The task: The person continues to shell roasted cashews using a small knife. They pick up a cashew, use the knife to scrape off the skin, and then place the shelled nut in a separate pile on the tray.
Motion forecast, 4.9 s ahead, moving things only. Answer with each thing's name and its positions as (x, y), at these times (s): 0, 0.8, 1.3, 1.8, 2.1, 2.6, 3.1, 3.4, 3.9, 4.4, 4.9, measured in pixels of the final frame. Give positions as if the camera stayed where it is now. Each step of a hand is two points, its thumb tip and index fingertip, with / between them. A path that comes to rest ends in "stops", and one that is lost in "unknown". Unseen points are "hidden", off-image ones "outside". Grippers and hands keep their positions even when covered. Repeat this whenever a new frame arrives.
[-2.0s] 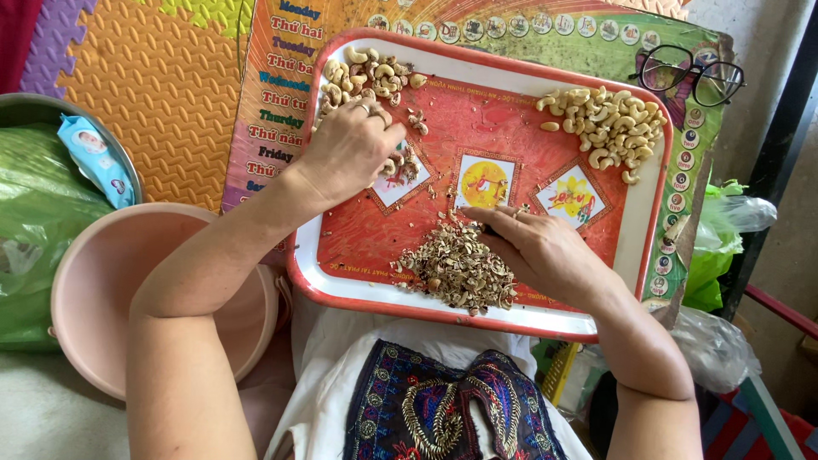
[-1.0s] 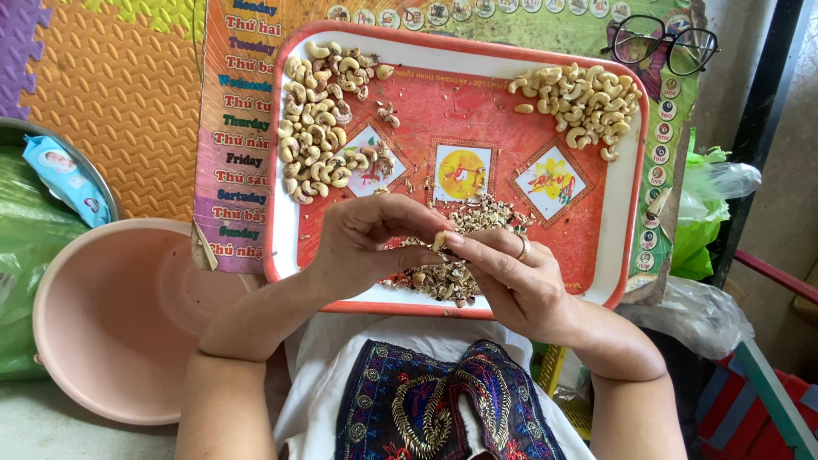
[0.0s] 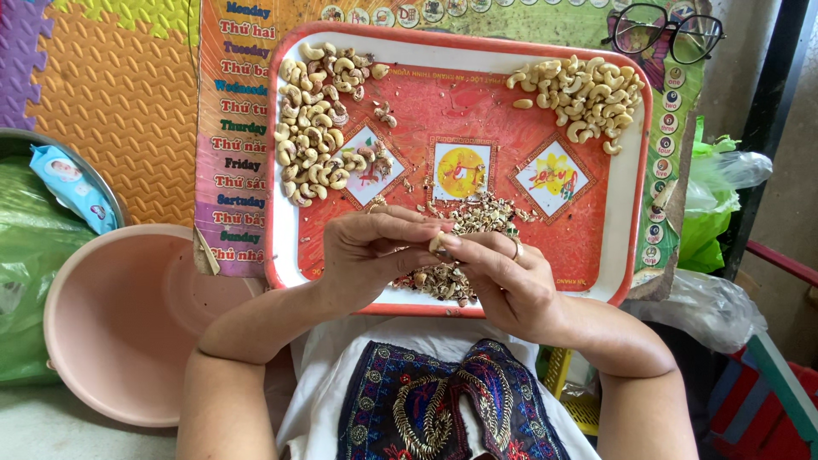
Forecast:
small knife: hidden (531, 260) (596, 381) (625, 435) (619, 427) (609, 414) (522, 242) (518, 248) (510, 259) (511, 235) (531, 257)
cashew nut: (437, 241) (431, 222) (428, 208) (432, 206) (432, 210) (429, 211) (448, 251) (452, 245) (458, 235) (463, 226) (472, 254)
left hand: (437, 267)/(434, 240) (429, 244)/(431, 221) (422, 228)/(424, 207) (425, 226)/(428, 205) (426, 227)/(429, 206) (421, 228)/(424, 209) (445, 266)/(443, 257) (447, 268)/(447, 263) (449, 269)/(445, 255) (393, 428)/(379, 416) (468, 276)/(477, 247)
right hand: (465, 264)/(444, 247) (490, 261)/(482, 253) unknown

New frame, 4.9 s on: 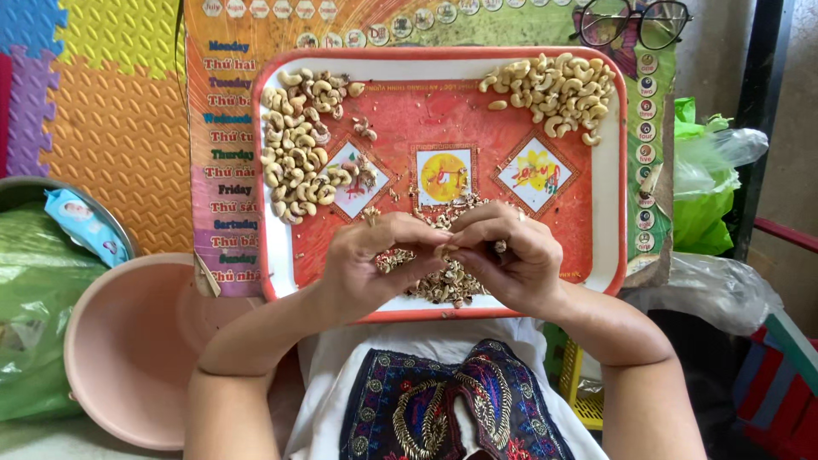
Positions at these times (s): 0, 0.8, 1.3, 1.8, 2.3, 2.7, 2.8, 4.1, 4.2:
small knife: (500, 248) (475, 244) (441, 257) (432, 262) (430, 262) hidden hidden hidden hidden
cashew nut: (444, 250) (431, 244) (415, 246) stops
left hand: (441, 272)/(447, 243) (436, 261)/(439, 232) (415, 273)/(416, 236) (416, 275)/(417, 245) (413, 270)/(415, 243) (417, 270)/(416, 239) (419, 267)/(416, 236) (418, 272)/(427, 236) (419, 270)/(427, 234)
right hand: (450, 258)/(453, 246) (443, 247)/(439, 233) (449, 267)/(431, 241) (450, 267)/(424, 250) (450, 269)/(425, 248) (445, 262)/(419, 244) (451, 258)/(423, 243) (456, 265)/(429, 249) (455, 264)/(428, 250)

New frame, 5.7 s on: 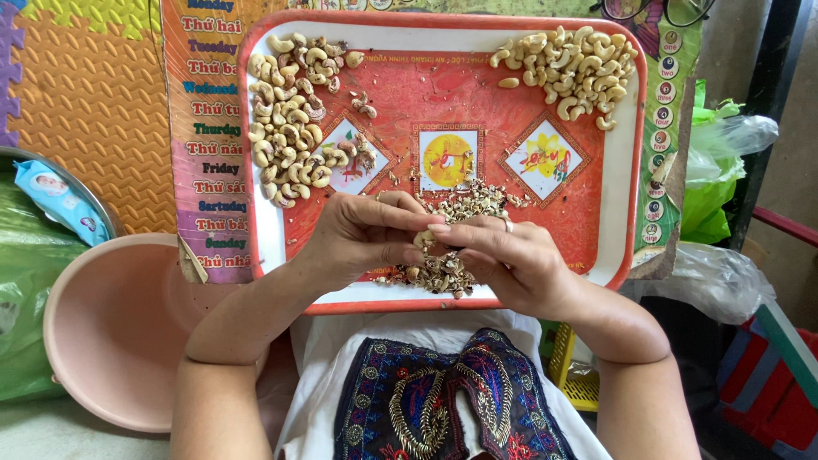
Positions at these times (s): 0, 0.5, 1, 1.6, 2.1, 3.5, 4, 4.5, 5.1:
cashew nut: (424, 239) (418, 238) (421, 228) (427, 218) (427, 224) (425, 221) (423, 218) (423, 210) (428, 197)
left hand: (424, 263)/(435, 224) (422, 264)/(427, 224) (430, 254)/(426, 220) (435, 243)/(432, 210) (430, 250)/(432, 216) (419, 239)/(425, 218) (417, 235)/(425, 219) (410, 226)/(425, 211) (418, 219)/(432, 199)
right hand: (462, 254)/(434, 234) (456, 253)/(428, 239) (452, 243)/(424, 231) (466, 233)/(433, 216) (461, 240)/(439, 222) (462, 242)/(433, 215) (465, 248)/(436, 212) (460, 234)/(434, 212) (476, 228)/(453, 202)

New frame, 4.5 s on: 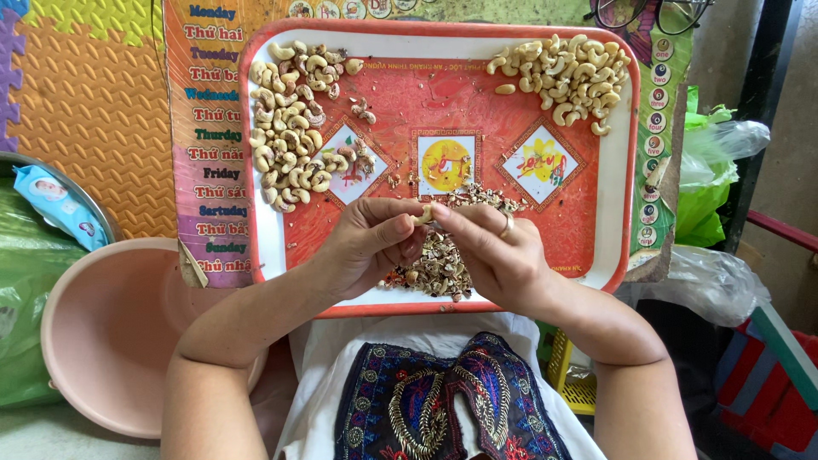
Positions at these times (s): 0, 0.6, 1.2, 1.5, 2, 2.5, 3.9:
small knife: hidden hidden (448, 236) (580, 84) (535, 103) hidden hidden
cashew nut: (423, 215) (428, 202) (520, 106) (563, 61) (507, 84) hidden hidden
left hand: (411, 230)/(425, 215) (418, 224)/(432, 204) (420, 246)/(422, 238) (423, 271)/(435, 265) (281, 114)/(293, 122) (400, 233)/(411, 206) (423, 280)/(421, 250)
right hand: (460, 238)/(434, 216) (476, 232)/(453, 207) (433, 244)/(420, 232) (549, 82)/(557, 74) (509, 97)/(510, 88) (455, 248)/(429, 218) (464, 268)/(428, 264)

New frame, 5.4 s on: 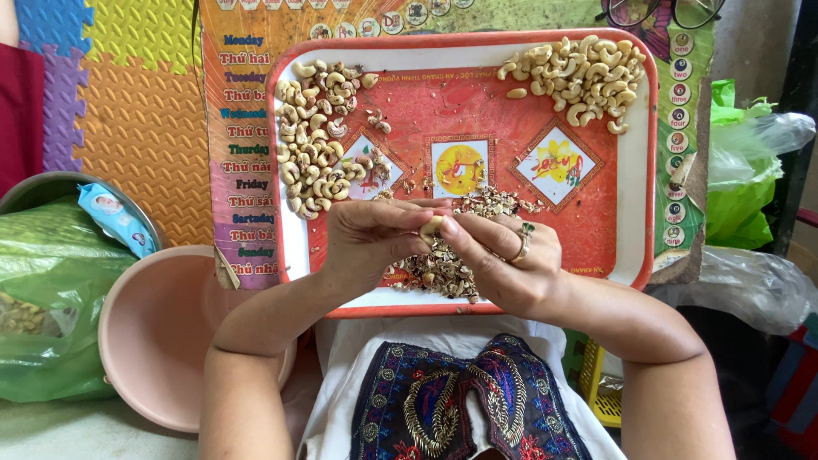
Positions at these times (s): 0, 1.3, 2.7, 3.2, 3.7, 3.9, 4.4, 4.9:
cashew nut: (431, 229) (432, 214) (439, 218) (430, 208) stops
left hand: (432, 254)/(429, 220) (431, 240)/(428, 210) (430, 245)/(431, 211) (429, 234)/(424, 193) (431, 238)/(421, 202) stops
right hand: (474, 246)/(439, 233) (464, 232)/(437, 212) (485, 232)/(450, 212) (466, 232)/(439, 212) (469, 233)/(440, 214) (466, 232)/(436, 212) (473, 228)/(443, 212) (467, 232)/(441, 215)

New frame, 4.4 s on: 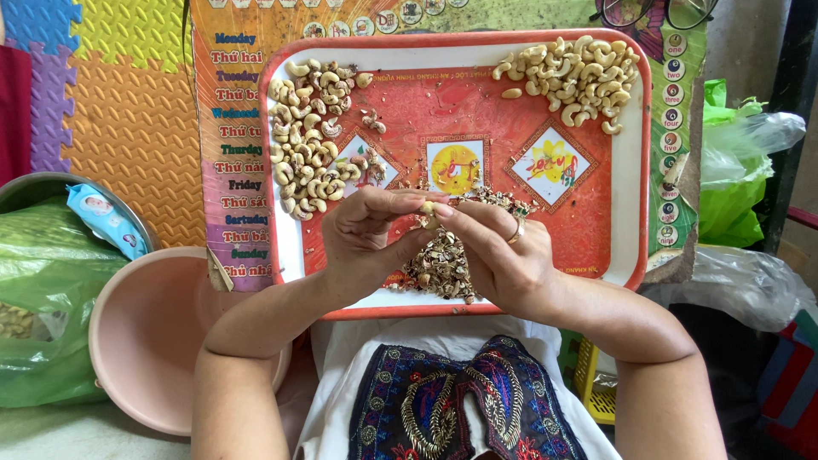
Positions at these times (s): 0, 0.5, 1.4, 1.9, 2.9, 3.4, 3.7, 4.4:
right hand: (470, 230)/(439, 214) (463, 235)/(437, 218) (466, 230)/(442, 213) (472, 233)/(440, 213) (466, 234)/(439, 216) (463, 239)/(441, 218) (466, 236)/(438, 219) (454, 236)/(463, 220)

